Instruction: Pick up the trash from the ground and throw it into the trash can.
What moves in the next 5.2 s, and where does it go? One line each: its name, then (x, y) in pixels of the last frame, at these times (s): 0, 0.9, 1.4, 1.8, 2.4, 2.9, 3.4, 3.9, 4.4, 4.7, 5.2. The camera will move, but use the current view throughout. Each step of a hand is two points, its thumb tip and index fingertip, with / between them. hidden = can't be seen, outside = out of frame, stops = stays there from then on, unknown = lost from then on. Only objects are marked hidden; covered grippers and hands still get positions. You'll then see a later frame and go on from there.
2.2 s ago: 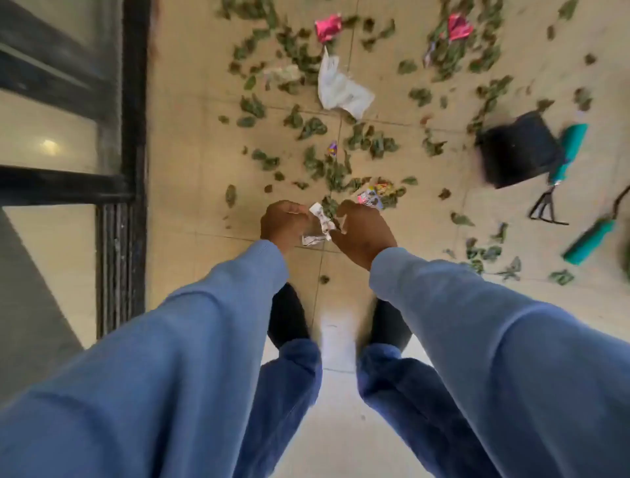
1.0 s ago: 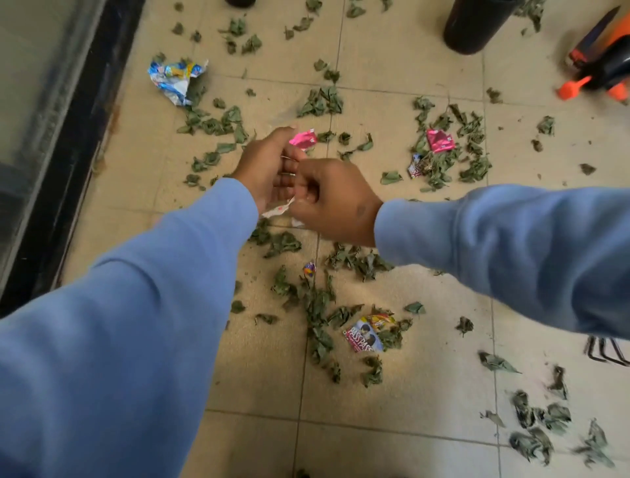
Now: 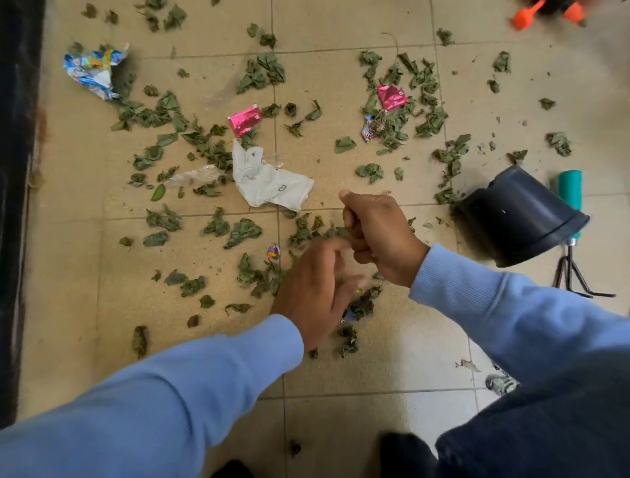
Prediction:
white paper scrap: (316, 167) (366, 214) (374, 210) (380, 206) (381, 214) (388, 208) hidden hidden hidden hidden (220, 164)
colorful printed sachet: (349, 314) (350, 264) (376, 221) hidden hidden hidden hidden hidden hidden hidden hidden
yellow candy wrapper: (355, 284) (355, 284) (355, 284) (355, 284) (355, 266) (372, 201) hidden hidden hidden hidden hidden
left hand: (362, 275)/(348, 244) (338, 251)/(341, 253) (362, 210)/(358, 215) (364, 249)/(353, 241) (357, 269)/(349, 266) (373, 202)/(356, 195) (305, 202)/(314, 189) (210, 228)/(221, 216) (222, 249)/(231, 242) (224, 264)/(233, 257) (197, 142)/(194, 140)
right hand: (343, 193)/(352, 223) (350, 208)/(346, 208) (356, 185)/(356, 207) (374, 179)/(401, 201) (376, 192)/(401, 213) (371, 175)/(368, 190) (287, 161)/(295, 179) (268, 255)/(258, 254) (265, 251)/(259, 237) (255, 235)/(256, 238) (208, 147)/(200, 150)

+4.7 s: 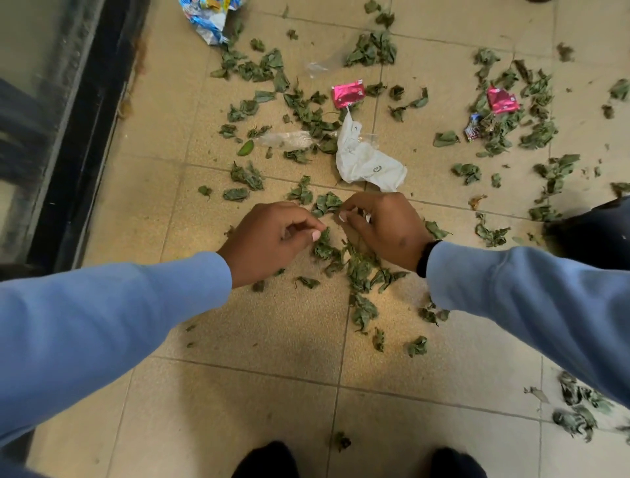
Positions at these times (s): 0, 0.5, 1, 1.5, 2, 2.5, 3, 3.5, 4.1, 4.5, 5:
yellow candy wrapper: hidden hidden (332, 159) (332, 159) (326, 167) (382, 119) hidden hidden hidden hidden hidden
white tissue: (365, 161) (365, 161) (365, 161) (365, 161) (365, 161) (365, 161) (365, 161) (359, 158) (380, 138) (395, 122) (388, 125)
left hand: (315, 232)/(323, 227) (337, 96)/(337, 92) (349, 94)/(363, 81) (321, 164)/(322, 159) (319, 186)/(321, 180) (386, 151)/(382, 141) (384, 144)/(386, 136) (333, 162)/(350, 140) (372, 115)/(381, 106) (389, 155)/(388, 162) (370, 170)/(381, 149)
right hand: (346, 211)/(343, 214) (343, 105)/(339, 105) (409, 55)/(412, 81) (393, 103)/(406, 128) (384, 116)/(374, 142) (376, 115)/(349, 128) (407, 113)/(411, 130) (408, 131)/(411, 146) (368, 125)/(363, 126) (384, 98)/(368, 120) (386, 96)/(404, 108)

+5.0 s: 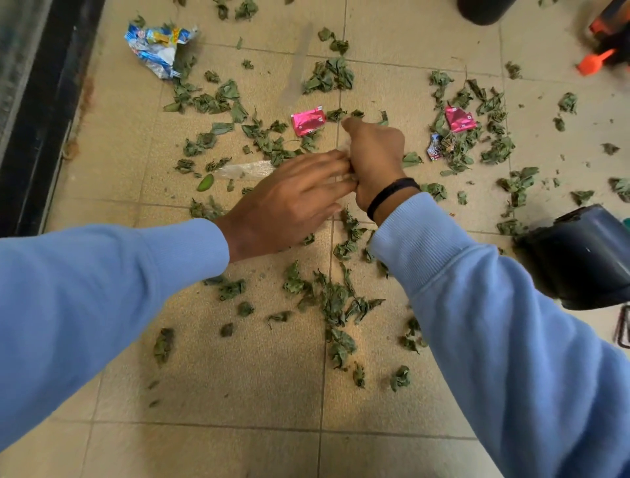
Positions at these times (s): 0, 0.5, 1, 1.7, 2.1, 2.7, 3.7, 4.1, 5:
white tissue: (345, 152) (342, 154) (340, 155) (379, 119) (371, 125) (344, 176) hidden hidden hidden
crinkled clear plastic wrapper: (246, 169) (315, 168) (312, 162) (323, 131) (326, 128) (353, 139) hidden hidden hidden
pink foil wrapper: (308, 120) (308, 120) (308, 120) (308, 120) (308, 120) (308, 120) (308, 120) (308, 120) (382, 141)
left hand: (332, 201)/(342, 177) (288, 170)/(293, 153) (306, 163)/(307, 145) (302, 170)/(284, 173) (316, 131)/(317, 127) (344, 151)/(345, 153) (354, 166)/(345, 163) (304, 94)/(305, 91) (370, 152)/(360, 143)
right hand: (343, 123)/(361, 136) (322, 178)/(324, 158) (333, 153)/(328, 150) (377, 112)/(367, 108) (340, 123)/(338, 123) (342, 136)/(333, 135) (335, 137)/(326, 139) (376, 133)/(373, 154) (381, 128)/(363, 150)

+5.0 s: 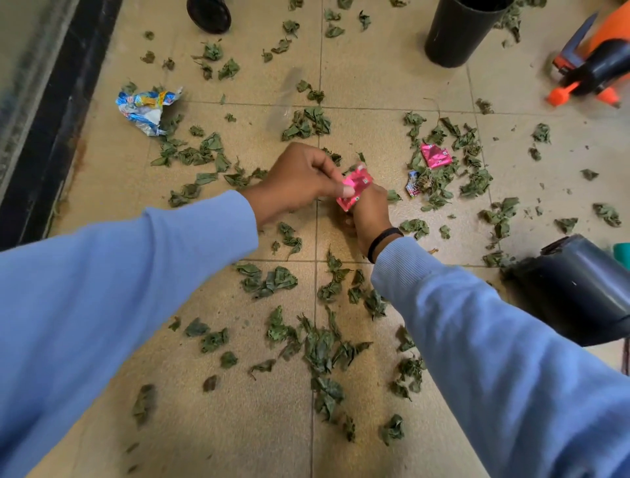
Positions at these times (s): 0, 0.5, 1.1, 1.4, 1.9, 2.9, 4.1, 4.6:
clear plastic strip: (288, 91) (286, 96) (283, 102) (275, 119) (359, 158) hidden hidden hidden
left hand: (346, 196)/(335, 188) (341, 203)/(342, 207) (265, 130)/(276, 101) (266, 109)/(272, 109) (338, 190)/(345, 191) (358, 193)/(362, 183) (421, 215)/(429, 180) (393, 175)/(407, 163)
right hand: (357, 170)/(341, 193) (340, 175)/(341, 199) (334, 177)/(342, 198) (336, 169)/(345, 195) (350, 162)/(342, 194) (348, 195)/(363, 196) (456, 120)/(460, 136) (422, 153)/(451, 152)

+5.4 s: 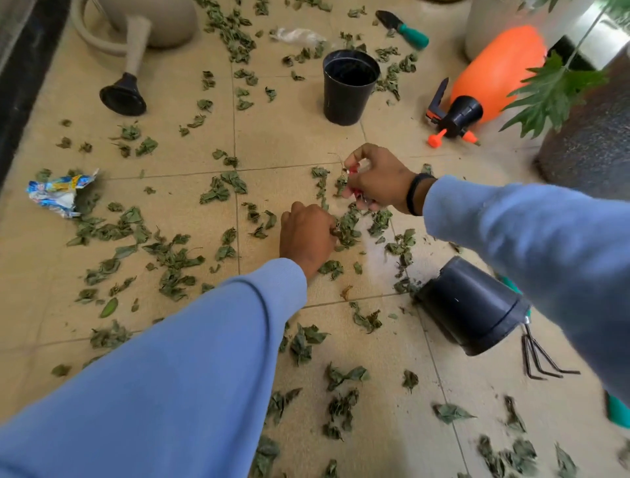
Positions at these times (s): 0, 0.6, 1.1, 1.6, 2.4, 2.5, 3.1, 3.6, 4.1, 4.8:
pink foil wrapper: (354, 182) (339, 190) (326, 196) (336, 191) (357, 177) hidden hidden hidden hidden hidden
left hand: (332, 234)/(333, 223) (316, 219)/(322, 192) (310, 197)/(312, 188) (321, 201)/(321, 190) (361, 197)/(370, 203) (363, 197)/(373, 202) (524, 172)/(511, 192) (505, 240)/(511, 193) (390, 257)/(379, 189) (235, 252)/(196, 206)
right hand: (354, 182)/(350, 169) (361, 192)/(357, 197) (346, 180)/(346, 191) (339, 164)/(342, 194) (348, 186)/(351, 196) (345, 179)/(358, 195) (471, 150)/(494, 177) outside (492, 188)/(513, 213) (263, 139)/(283, 158)

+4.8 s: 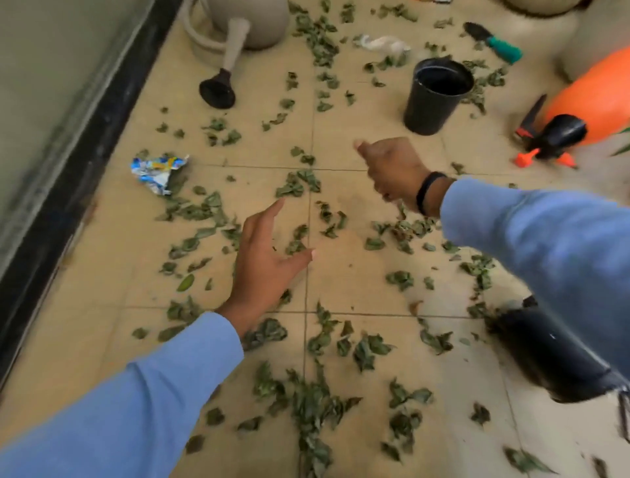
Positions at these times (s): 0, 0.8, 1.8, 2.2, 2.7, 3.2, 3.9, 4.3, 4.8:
blue and white snack wrapper: (157, 172) (157, 172) (260, 177) (254, 160) outside outside outside outside outside
left hand: (313, 248)/(282, 198) (213, 188)/(208, 175) (252, 198)/(260, 206) (245, 138)/(236, 142) outside outside outside outside outside
right hand: (358, 140)/(378, 160) (295, 147)/(307, 171) (254, 163)/(250, 173) (268, 154)/(255, 152) outside unknown

